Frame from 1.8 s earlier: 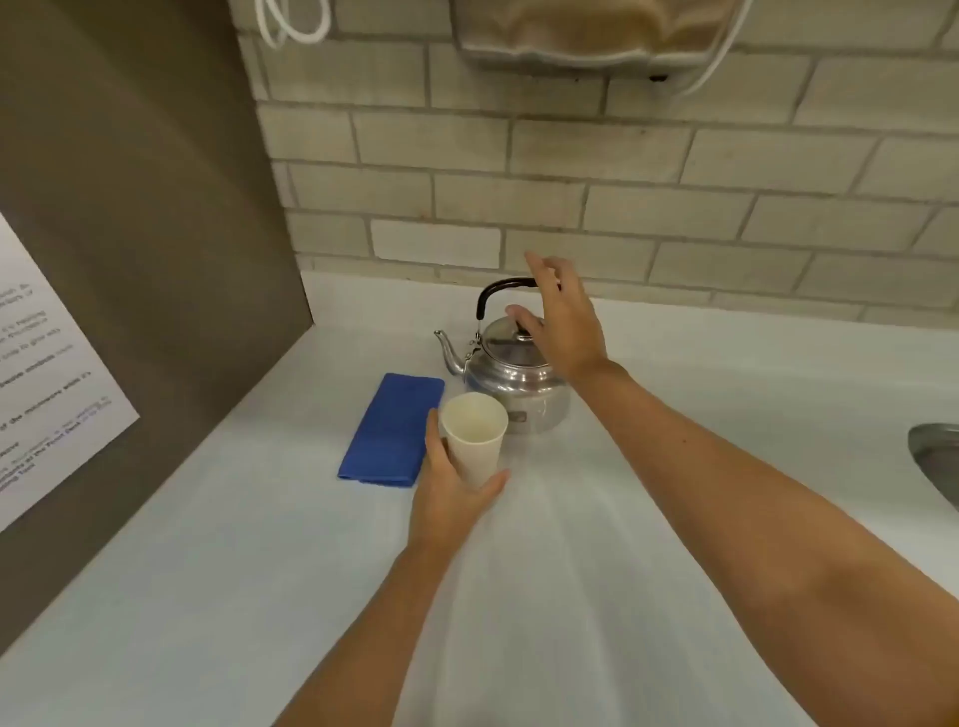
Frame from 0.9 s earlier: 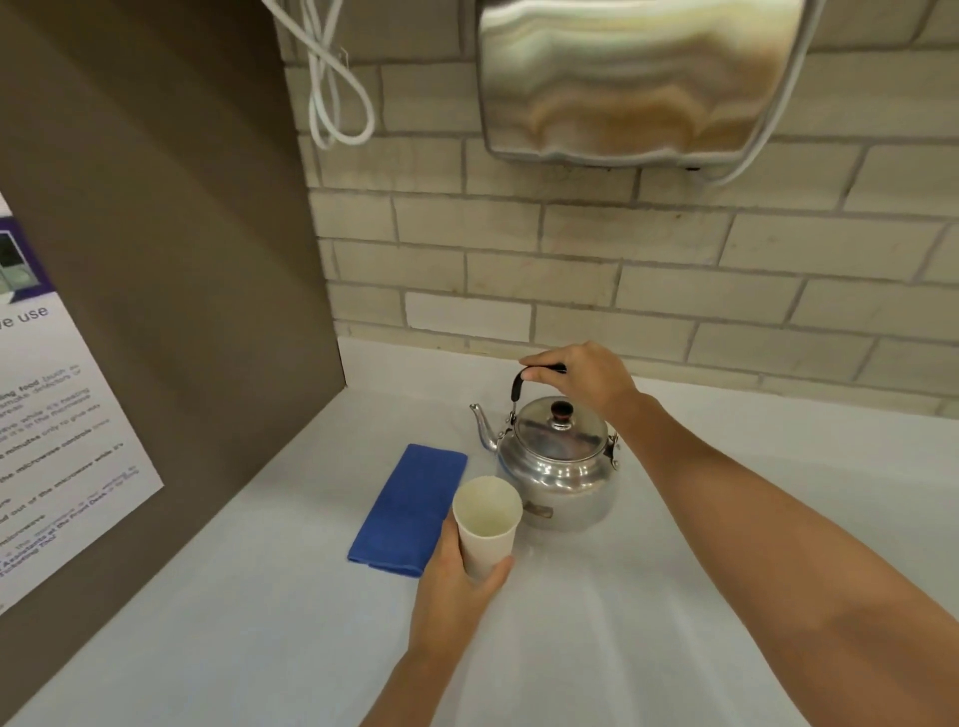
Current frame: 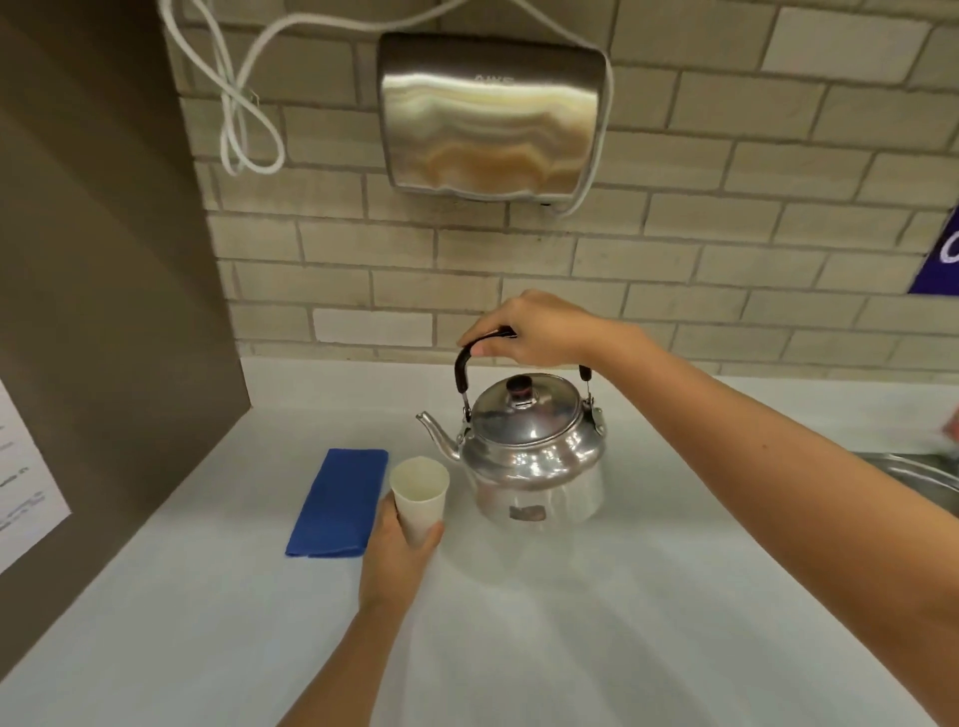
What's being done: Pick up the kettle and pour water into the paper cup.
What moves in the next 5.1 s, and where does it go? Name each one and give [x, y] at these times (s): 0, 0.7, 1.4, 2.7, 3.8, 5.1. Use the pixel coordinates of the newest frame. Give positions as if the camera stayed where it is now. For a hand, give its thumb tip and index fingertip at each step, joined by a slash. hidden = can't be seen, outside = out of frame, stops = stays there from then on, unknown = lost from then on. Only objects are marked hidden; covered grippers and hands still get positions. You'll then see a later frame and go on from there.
stainless steel kettle with black handle: [532, 454] [558, 447] [550, 437] [557, 432] [553, 425] [476, 450]
right hand: [472, 346]/[457, 342] [438, 396]/[439, 389] [433, 397]/[431, 392] [435, 403]/[432, 396] [428, 400]/[426, 395] [457, 358]/[451, 360]

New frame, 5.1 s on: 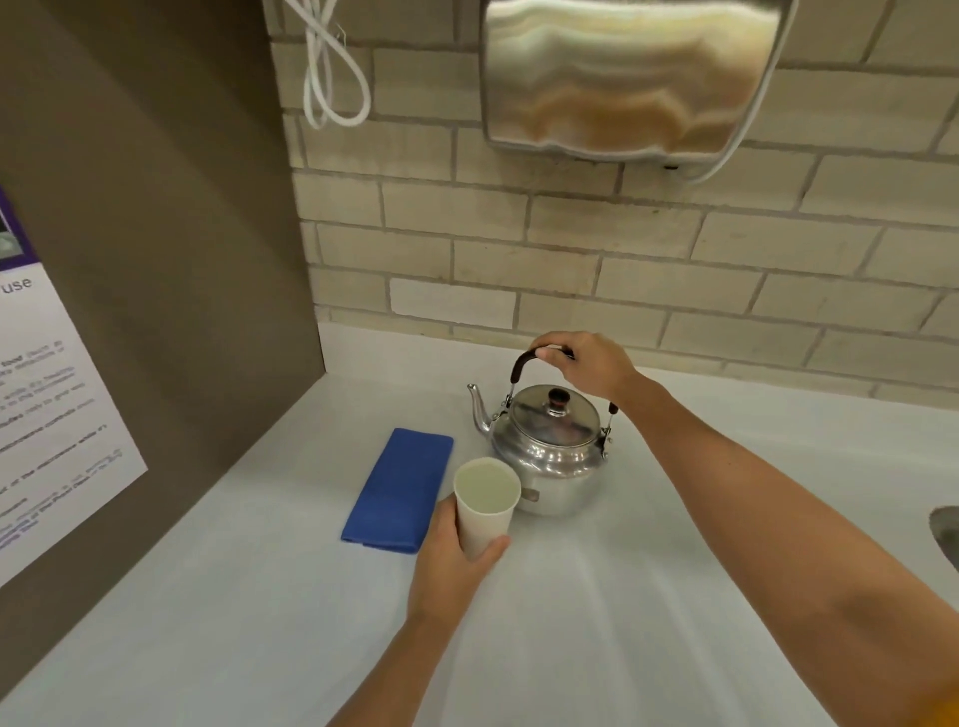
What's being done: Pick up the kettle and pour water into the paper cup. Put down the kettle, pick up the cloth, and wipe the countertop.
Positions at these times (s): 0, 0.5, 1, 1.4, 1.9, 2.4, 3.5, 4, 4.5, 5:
folded blue cloth: [399, 489] [399, 489] [399, 489] [408, 485] [340, 554] outside [675, 594] [441, 722] [408, 700] [338, 498]
left hand: [510, 539]/[473, 493] [512, 541]/[470, 491] [418, 552]/[436, 492] [429, 462]/[432, 438] [367, 532]/[376, 493] [405, 710]/[372, 645] [698, 566]/[667, 522] [468, 674]/[433, 617] [433, 655]/[404, 600] [360, 472]/[351, 443]
right hand: [540, 349]/[532, 349] [526, 355]/[521, 338] [564, 544]/[562, 508] [613, 597]/[613, 557] [610, 597]/[614, 559] [678, 609]/[663, 573] [781, 571]/[752, 552] [648, 612]/[640, 572] [606, 597]/[609, 563] [604, 553]/[607, 532]

